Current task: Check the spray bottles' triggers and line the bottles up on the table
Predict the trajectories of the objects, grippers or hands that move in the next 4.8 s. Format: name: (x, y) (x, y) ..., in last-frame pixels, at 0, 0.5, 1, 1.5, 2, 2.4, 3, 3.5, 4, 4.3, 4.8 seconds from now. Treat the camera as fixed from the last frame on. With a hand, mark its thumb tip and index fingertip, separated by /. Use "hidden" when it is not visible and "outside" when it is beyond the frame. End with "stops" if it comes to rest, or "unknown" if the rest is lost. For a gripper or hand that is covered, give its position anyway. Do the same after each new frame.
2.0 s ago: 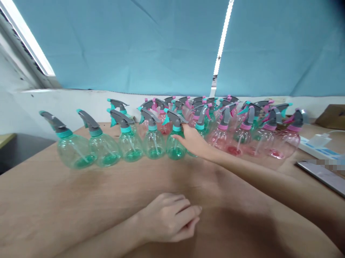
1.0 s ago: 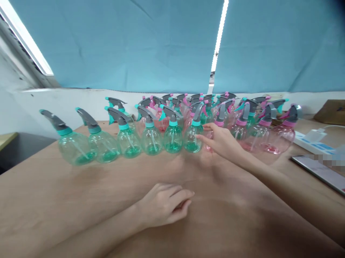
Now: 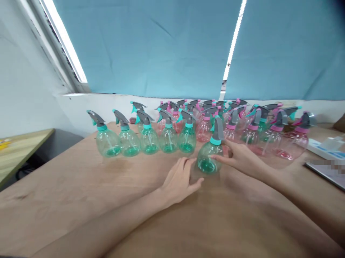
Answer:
green spray bottle with grey and teal trigger: (212, 150) (214, 167) (237, 160) (243, 150) (248, 142) (247, 142) (250, 140) (247, 144) stops
left hand: (201, 180)/(198, 161) (214, 191)/(206, 157) (234, 186)/(221, 156) (243, 181)/(228, 153) (225, 178)/(220, 161) stops
right hand: (212, 156)/(215, 147) (222, 178)/(215, 166) (231, 158)/(227, 143) (232, 137)/(236, 136) (234, 137)/(230, 133) (233, 139)/(226, 131) (238, 133)/(237, 139) (236, 136)/(233, 137) (234, 139)/(232, 136) (235, 141)/(230, 133) (237, 142)/(230, 134)

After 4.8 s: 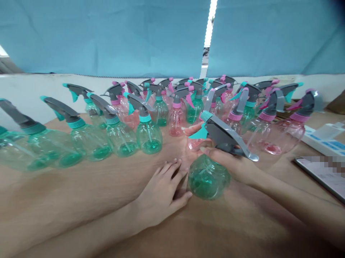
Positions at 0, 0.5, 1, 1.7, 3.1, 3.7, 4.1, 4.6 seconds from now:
right hand: (203, 152)/(193, 139) (203, 153)/(191, 135) (204, 153)/(199, 153) (203, 150)/(214, 162) (202, 149)/(191, 141) (200, 150)/(192, 141) (201, 150)/(190, 142) (200, 148)/(194, 151)

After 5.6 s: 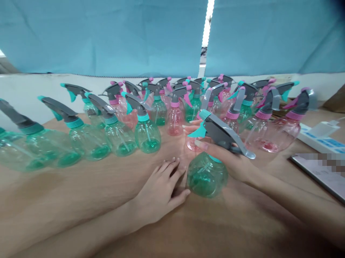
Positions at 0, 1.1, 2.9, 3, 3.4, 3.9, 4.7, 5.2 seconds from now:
right hand: (195, 145)/(192, 129) (197, 145)/(207, 150) unknown

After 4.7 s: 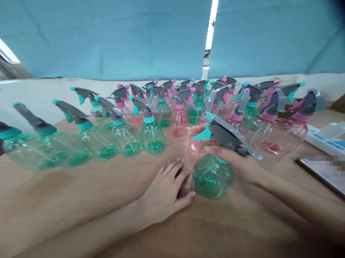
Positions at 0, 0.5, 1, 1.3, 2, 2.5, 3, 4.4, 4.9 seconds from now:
green spray bottle with grey and teal trigger: (215, 164) (215, 164) (216, 164) (216, 164) (216, 166) (180, 151) (172, 137) (178, 129) (178, 129)
pink spray bottle with grey and pink trigger: (202, 130) (202, 130) (202, 130) (202, 130) (202, 130) (202, 130) (202, 130) (203, 129) (205, 142)
left hand: (193, 195)/(190, 170) (193, 195)/(191, 171) (192, 195)/(190, 170) (193, 194)/(190, 171) (191, 190)/(189, 174) (195, 230)/(199, 213) (192, 222)/(197, 202) (186, 214)/(195, 194) (185, 194)/(189, 176)

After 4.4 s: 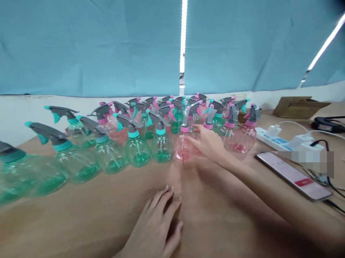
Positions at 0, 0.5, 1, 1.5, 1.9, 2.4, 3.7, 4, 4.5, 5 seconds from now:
pink spray bottle with grey and pink trigger: (184, 139) (186, 151) (193, 188) (202, 185) (201, 167) stops
left hand: (175, 222)/(182, 200) (173, 201)/(175, 183) (199, 216)/(186, 173) (211, 219)/(194, 172) (180, 204)/(178, 174) (181, 202)/(180, 174) (185, 204)/(180, 180) (184, 204)/(180, 181) unknown
right hand: (184, 136)/(193, 126) (185, 150)/(189, 147) (195, 189)/(181, 155) (189, 164)/(192, 166) (188, 148)/(193, 152) (194, 147)/(201, 153) (191, 156)/(183, 143) (190, 156)/(183, 143) (191, 156)/(185, 146) (192, 154)/(190, 157)

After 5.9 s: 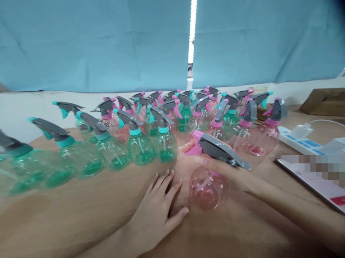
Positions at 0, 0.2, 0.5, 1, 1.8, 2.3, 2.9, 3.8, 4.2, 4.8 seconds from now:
right hand: (197, 160)/(204, 164) (196, 162)/(193, 155) (195, 161)/(183, 146) (195, 161)/(185, 147) (196, 162)/(193, 159) (196, 161)/(187, 151) (197, 159)/(194, 160) (196, 158)/(188, 150) (196, 159)/(191, 157) (199, 159)/(196, 160)

